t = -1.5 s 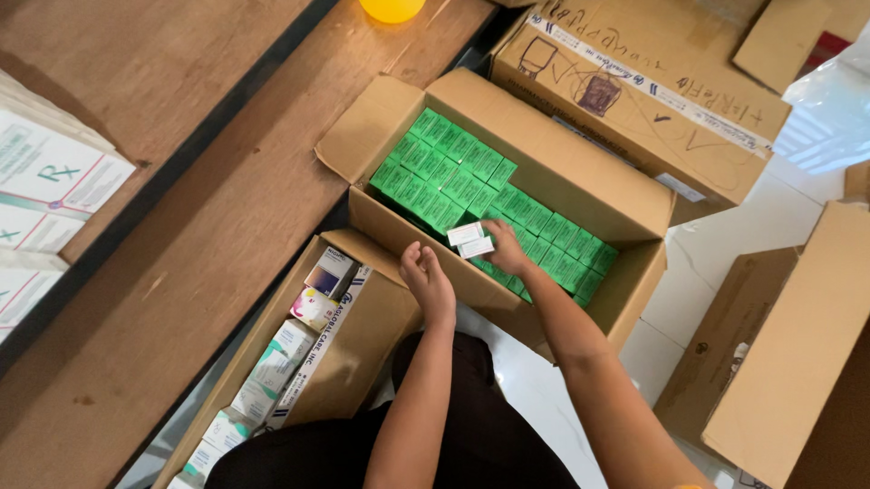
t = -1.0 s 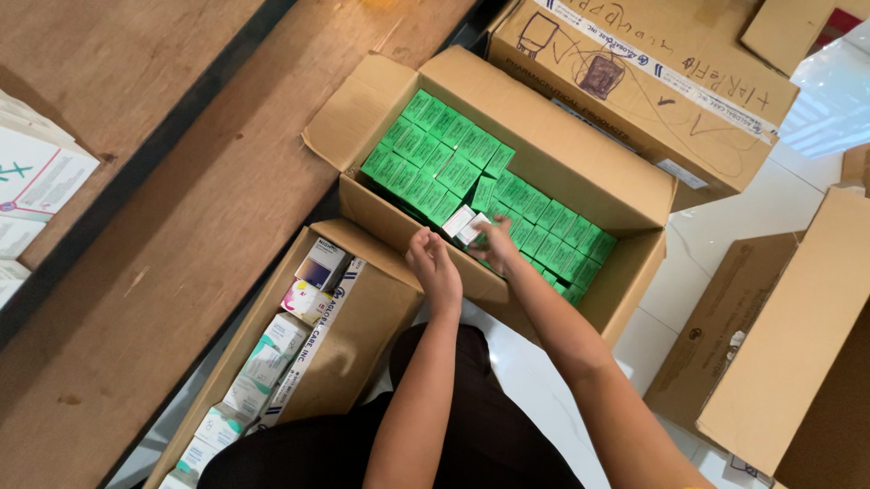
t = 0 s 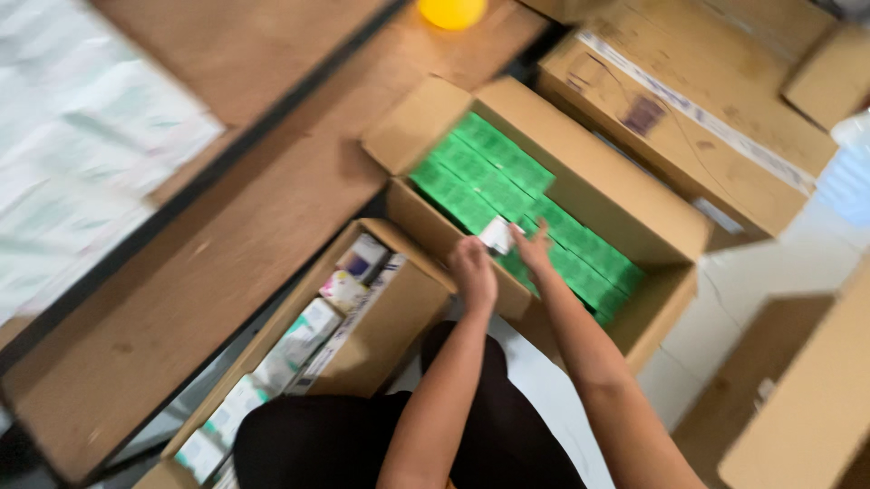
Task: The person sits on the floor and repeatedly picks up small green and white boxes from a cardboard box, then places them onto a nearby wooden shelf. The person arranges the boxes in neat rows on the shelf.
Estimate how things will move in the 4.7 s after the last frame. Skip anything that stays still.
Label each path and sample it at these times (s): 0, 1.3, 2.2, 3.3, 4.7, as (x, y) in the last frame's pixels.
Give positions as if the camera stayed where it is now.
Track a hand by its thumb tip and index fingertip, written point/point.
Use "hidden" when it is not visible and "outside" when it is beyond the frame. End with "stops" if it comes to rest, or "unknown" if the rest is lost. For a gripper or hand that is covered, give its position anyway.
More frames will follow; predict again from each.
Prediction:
small white medicine box: hidden (333, 231) (519, 234) (545, 228) (545, 228)
small white medicine box: hidden (166, 315) (493, 242) (571, 206) (571, 206)
left hand: (479, 242)/(476, 239) (206, 332)/(119, 329) (502, 251)/(482, 234) (514, 250)/(492, 229) (497, 236)/(488, 222)
right hand: (511, 223)/(543, 212) (364, 245)/(350, 212) (526, 245)/(533, 211) (538, 253)/(560, 232) (521, 233)/(546, 217)

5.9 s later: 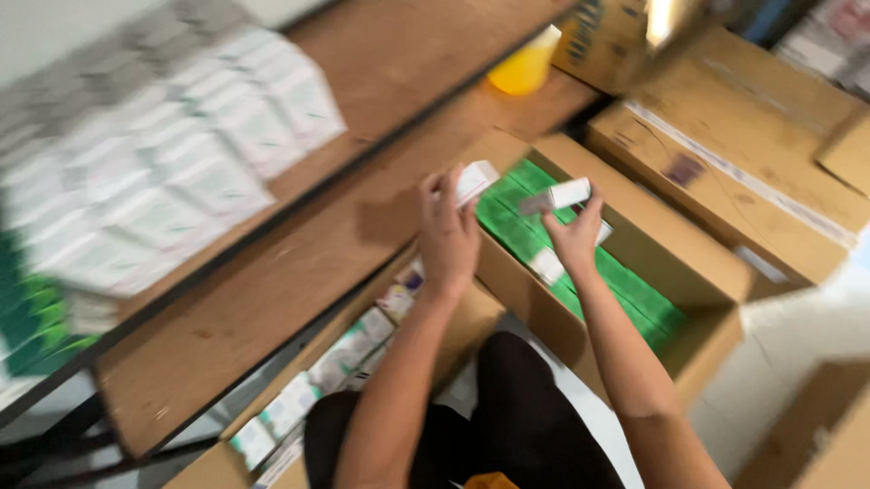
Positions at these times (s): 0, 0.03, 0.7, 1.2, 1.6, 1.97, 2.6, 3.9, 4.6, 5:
small white medicine box: (560, 197) (571, 208) (574, 230) (586, 222) stops
small white medicine box: (474, 181) (493, 185) (535, 242) (570, 268) (590, 244) (598, 230) stops
small white medicine box: hidden hidden hidden hidden hidden hidden hidden (619, 267) (612, 239) (612, 239)
small white medicine box: hidden hidden hidden hidden hidden hidden hidden (592, 274) (585, 273) (609, 288)
left hand: (472, 199)/(454, 165) (492, 203)/(476, 171) (538, 257)/(519, 237) (576, 284)/(553, 255) (573, 283)/(545, 259) (561, 249)/(540, 229) (156, 214)/(86, 172) (583, 277)/(571, 252) (585, 283)/(580, 257) (608, 298)/(612, 278)
right hand: (542, 209)/(588, 174) (557, 218)/(601, 187) (570, 256)/(595, 234) (562, 294)/(586, 265) (577, 265)/(607, 248) (568, 249)/(583, 230) (340, 234)/(323, 197) (599, 276)/(634, 256) (576, 309)/(601, 272) (592, 312)/(621, 285)

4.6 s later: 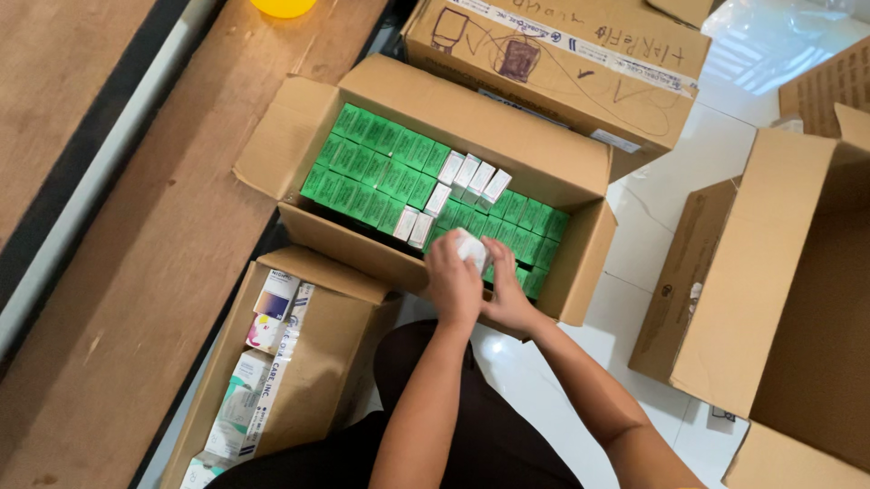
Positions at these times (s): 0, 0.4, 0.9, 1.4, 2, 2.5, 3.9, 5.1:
small white medicine box: (470, 250) (503, 253) (523, 226) (521, 188) (529, 194) stops
small white medicine box: hidden hidden hidden hidden hidden outside (447, 209) (564, 206)
left hand: (473, 262)/(460, 233) (502, 268)/(503, 244) (507, 276)/(478, 238) (501, 260)/(472, 231) (275, 235)/(253, 218) outside (444, 220)/(420, 183) (516, 251)/(488, 218)
right hand: (474, 285)/(490, 239) (492, 283)/(515, 246) (509, 241)/(535, 209) (506, 217)/(535, 185) (349, 225)/(347, 187) outside (525, 237)/(556, 203) (535, 234)/(583, 217)

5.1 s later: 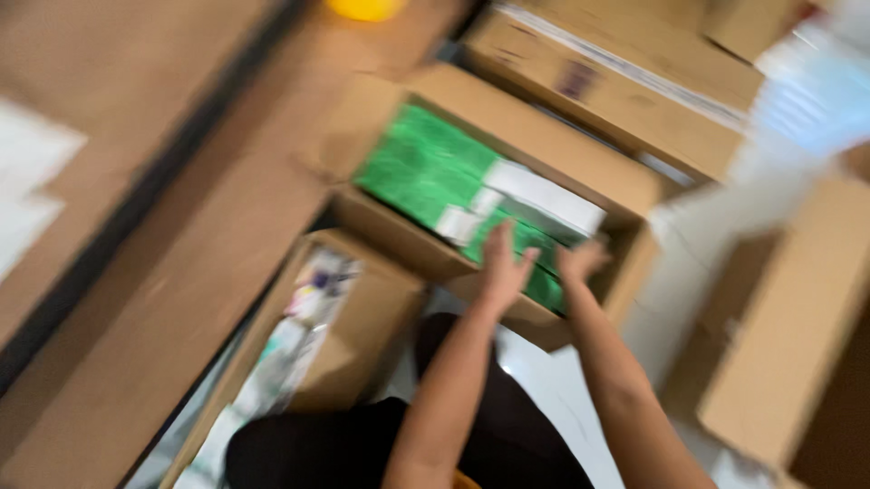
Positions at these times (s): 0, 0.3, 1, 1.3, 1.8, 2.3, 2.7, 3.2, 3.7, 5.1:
small white medicine box: hidden hidden outside outside (492, 270) (606, 232) (605, 211) (605, 212) (605, 212) (576, 243)
small white medicine box: hidden hidden outside outside (420, 268) (542, 239) (539, 240) (592, 252) (622, 227) (613, 215)
left hand: (534, 247)/(510, 214) (411, 213)/(376, 190) outside outside (425, 262)/(380, 245) (538, 252)/(516, 232) (535, 253)/(514, 231) (558, 273)/(531, 238) (554, 273)/(532, 246) (570, 281)/(554, 225)
right hand: (555, 238)/(604, 225) (466, 208)/(490, 177) outside outside (517, 289)/(506, 267) (592, 249)/(606, 227) (580, 247)/(596, 212) (566, 260)/(604, 250) (595, 228)/(612, 222) (584, 261)/(596, 250)

